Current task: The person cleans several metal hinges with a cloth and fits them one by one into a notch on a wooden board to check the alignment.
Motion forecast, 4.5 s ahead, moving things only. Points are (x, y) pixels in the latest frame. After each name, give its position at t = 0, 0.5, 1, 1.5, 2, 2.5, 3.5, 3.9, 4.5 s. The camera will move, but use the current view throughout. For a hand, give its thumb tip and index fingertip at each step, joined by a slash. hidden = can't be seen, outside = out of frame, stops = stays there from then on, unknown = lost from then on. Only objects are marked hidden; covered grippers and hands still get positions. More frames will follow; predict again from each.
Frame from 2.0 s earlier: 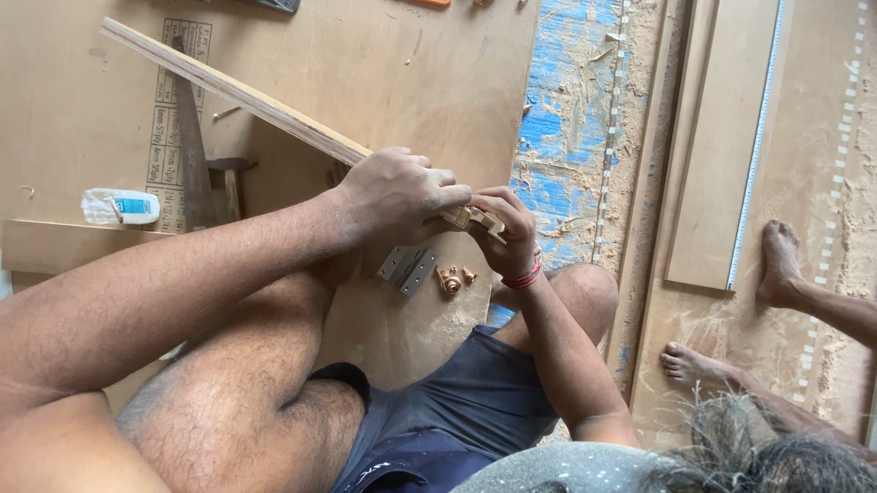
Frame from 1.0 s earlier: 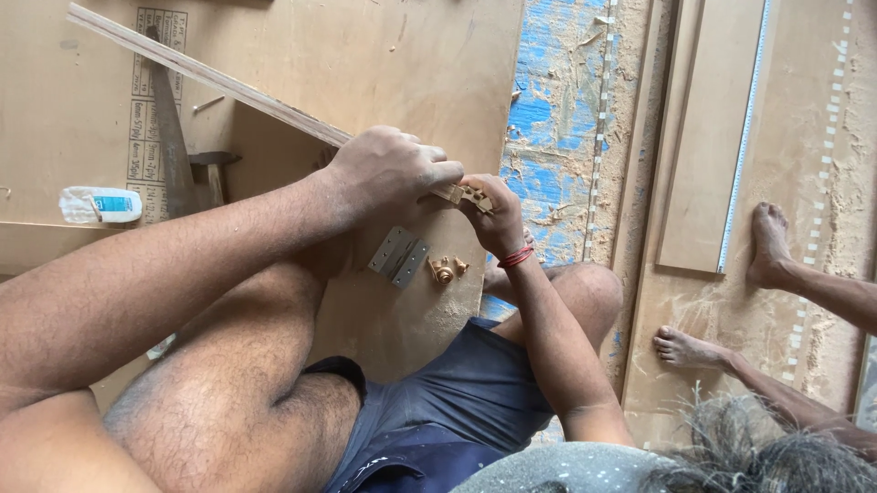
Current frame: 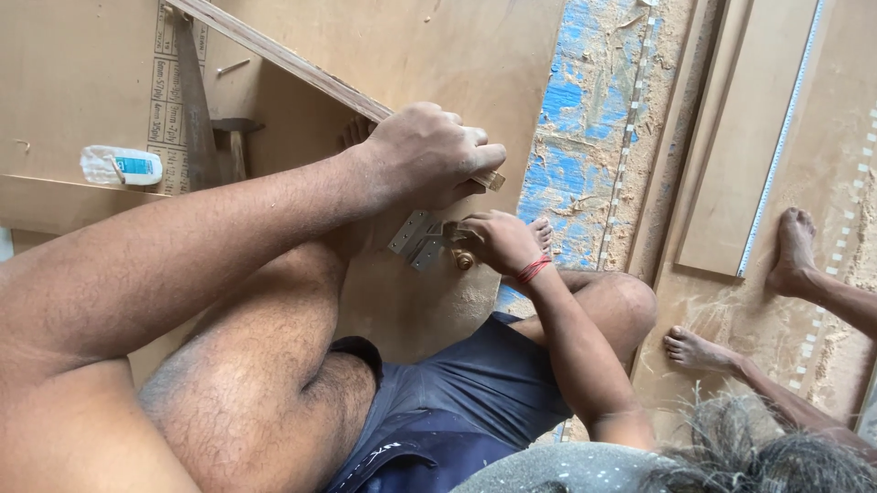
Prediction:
wooden board: (315, 79) (318, 79) (334, 82) (339, 81) (343, 85) (357, 106) (407, 148) stops
metal butt hinge: (459, 233) (425, 230) (416, 240) (421, 242) (420, 268) (439, 233) (444, 238) (435, 245) (470, 242)
metal butt hinge: (417, 240) (417, 240) (417, 240) (420, 251) (417, 274) (442, 240) (446, 248) (425, 260) (434, 267)
left hand: (487, 179)/(473, 161) (484, 184)/(471, 161) (486, 181)/(466, 160) (482, 182)/(467, 159) (467, 183)/(477, 154) (378, 181)/(433, 124) (278, 196)/(276, 186) (323, 221)/(313, 213) (326, 232)/(337, 210)
right hand: (461, 241)/(461, 227) (423, 230)/(418, 224) (416, 250)/(390, 216) (434, 257)/(415, 218) (431, 268)/(425, 257) (432, 240)/(447, 227) (439, 244)/(454, 226) (430, 261)/(420, 238) (465, 236)/(458, 214)

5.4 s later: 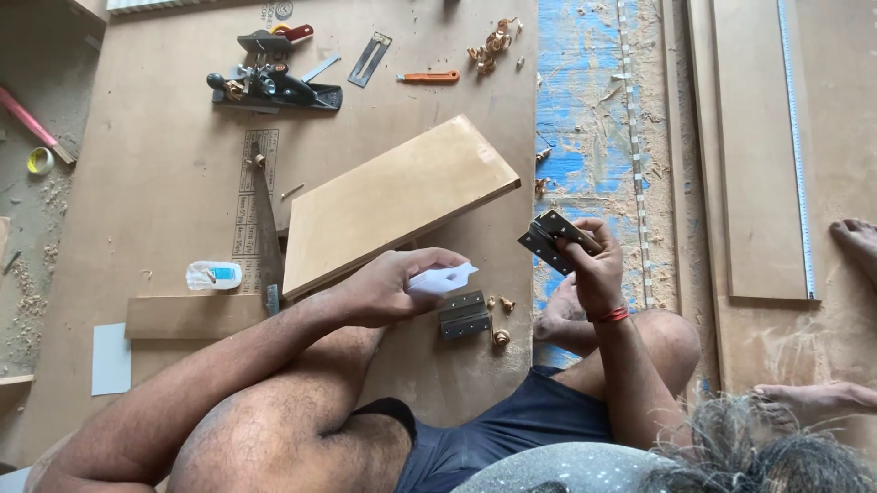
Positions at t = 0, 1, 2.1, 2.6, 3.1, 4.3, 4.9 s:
metal butt hinge: (556, 241) (495, 278) (486, 279) (475, 271) (487, 266) (476, 285) (472, 287)
small white sleeve: (441, 279) (434, 299) (423, 297) (421, 288) (412, 286) (409, 304) (407, 303)
left hand: (451, 303)/(466, 270) (434, 329)/(458, 301) (429, 271)/(442, 277) (425, 257)/(442, 265) (412, 248)/(431, 264) (417, 267)/(421, 291) (413, 262)/(418, 288)
right hand: (565, 241)/(571, 228) (500, 271)/(501, 268) (495, 275)/(495, 260) (486, 261)/(484, 247) (508, 269)/(508, 268) (485, 311)/(490, 307) (483, 320)/(488, 313)

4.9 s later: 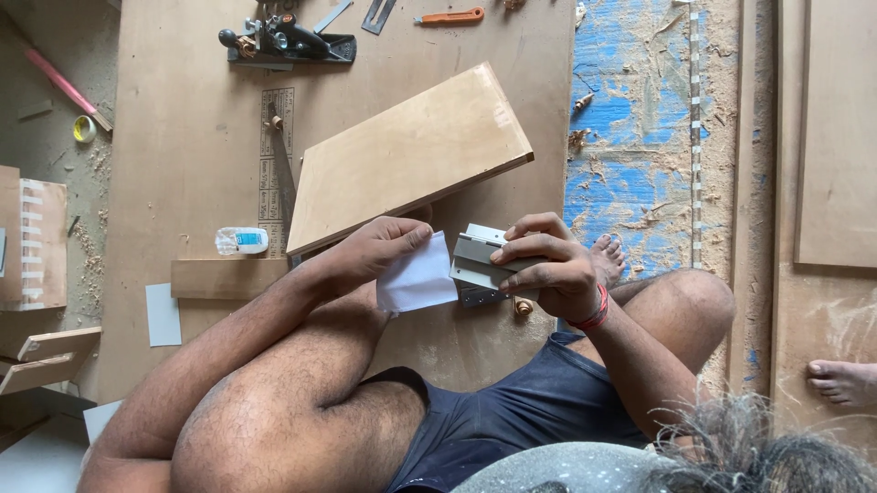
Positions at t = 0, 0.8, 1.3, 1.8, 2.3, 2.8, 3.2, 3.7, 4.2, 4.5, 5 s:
metal butt hinge: (488, 259) (480, 267) (484, 267) (481, 276) (473, 275) (474, 253) (493, 218) (483, 231) (486, 225) (487, 229) (488, 243)
left hand: (426, 231)/(434, 257) (426, 231)/(434, 256) (421, 224)/(431, 249) (430, 237)/(437, 257) (433, 250)/(442, 263) (423, 228)/(428, 248) (415, 218)/(427, 239) stops
right hand: (500, 295)/(505, 288) (490, 308)/(493, 302) (494, 308)/(499, 298) (488, 318)/(489, 313) (484, 318)/(490, 314) (500, 256)/(497, 261) (548, 196)/(518, 200) (524, 214)/(514, 198) (509, 238)/(515, 194) (513, 232)/(515, 189) (508, 253)/(510, 222)

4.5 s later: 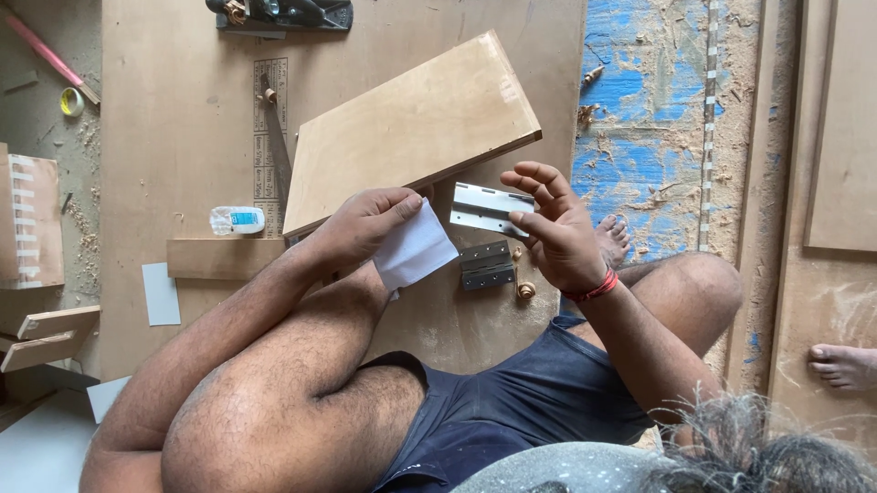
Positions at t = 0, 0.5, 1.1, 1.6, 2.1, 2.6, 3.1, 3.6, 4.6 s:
metal butt hinge: (491, 210) (492, 225) (503, 223) (486, 273) (484, 280) (489, 272) (501, 235) (490, 224) (480, 224)
small white sleeve: (417, 248) (417, 250) (429, 229) (441, 227) (441, 260) (440, 250) (439, 231) (435, 224) (426, 234)
left hand: (416, 201)/(427, 222) (415, 205)/(426, 223) (413, 199)/(437, 204) (428, 210)/(447, 208) (435, 299)/(468, 210) (439, 295)/(468, 228) (425, 257)/(446, 196) (432, 257)/(442, 195) (415, 262)/(445, 214)
right hand: (518, 214)/(521, 168) (512, 236)/(515, 204) (529, 210)/(523, 178) (484, 244)/(474, 221) (483, 271)/(475, 265) (492, 258)/(487, 245) (535, 196)/(524, 188) (526, 206)/(516, 193) (512, 257)/(511, 244)

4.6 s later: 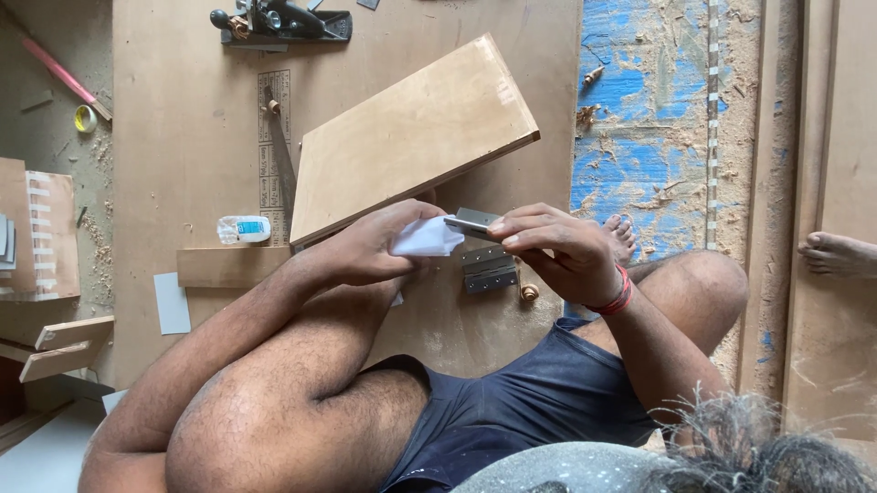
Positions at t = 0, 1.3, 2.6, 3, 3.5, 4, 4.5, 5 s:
metal butt hinge: (477, 225) (486, 243) (475, 252) (478, 248) (492, 219) (502, 192) (503, 189) (496, 193)
small white sleeve: (426, 237) (427, 251) (429, 256) (427, 248) (423, 222) (443, 195) stops
left hand: (416, 265)/(444, 217) (418, 279)/(452, 243) (430, 274)/(455, 250) (437, 262)/(456, 242) (418, 250)/(447, 187) (420, 210)/(459, 149) (429, 207)/(461, 150) (443, 210)/(457, 135)
right hand: (510, 257)/(508, 243) (528, 258)/(530, 251) (505, 262)/(500, 247) (505, 266)/(505, 248) (520, 224)/(529, 187) (531, 186)/(532, 149) (532, 180)/(531, 150) (525, 184)/(522, 159)

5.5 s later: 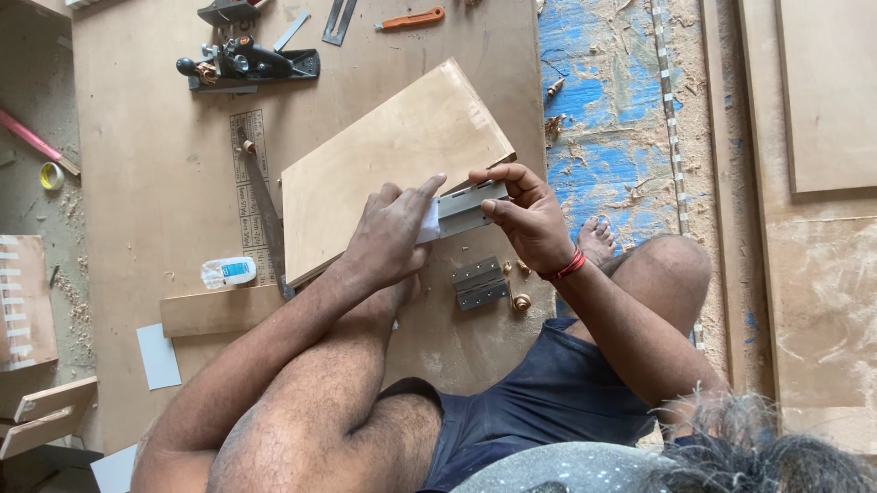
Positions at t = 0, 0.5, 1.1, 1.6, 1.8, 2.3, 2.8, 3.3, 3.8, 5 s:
metal butt hinge: (470, 210) (470, 213) (460, 214) (458, 217) (449, 224) (452, 226) (443, 244) (431, 257) (433, 257) (415, 284)
small white sleeve: (428, 222) (429, 232) (426, 231) (423, 233) (414, 252) (411, 274) (396, 292) (388, 299) (391, 297) (400, 284)
left hand: (418, 241)/(439, 173) (406, 248)/(447, 185) (422, 242)/(435, 175) (438, 251)/(440, 200) (440, 252)/(441, 209) (433, 246)/(435, 209) (418, 246)/(428, 235) (399, 257)/(411, 264) (406, 266)/(413, 267) (405, 269)/(408, 266)
right hand: (489, 202)/(486, 174) (484, 212)/(482, 182) (475, 214)/(474, 185) (473, 216)/(470, 182) (461, 226)/(456, 192) (470, 216)/(462, 185) (457, 232)/(445, 204) (449, 259)/(435, 231) (452, 255)/(439, 227) (449, 324)/(444, 329)

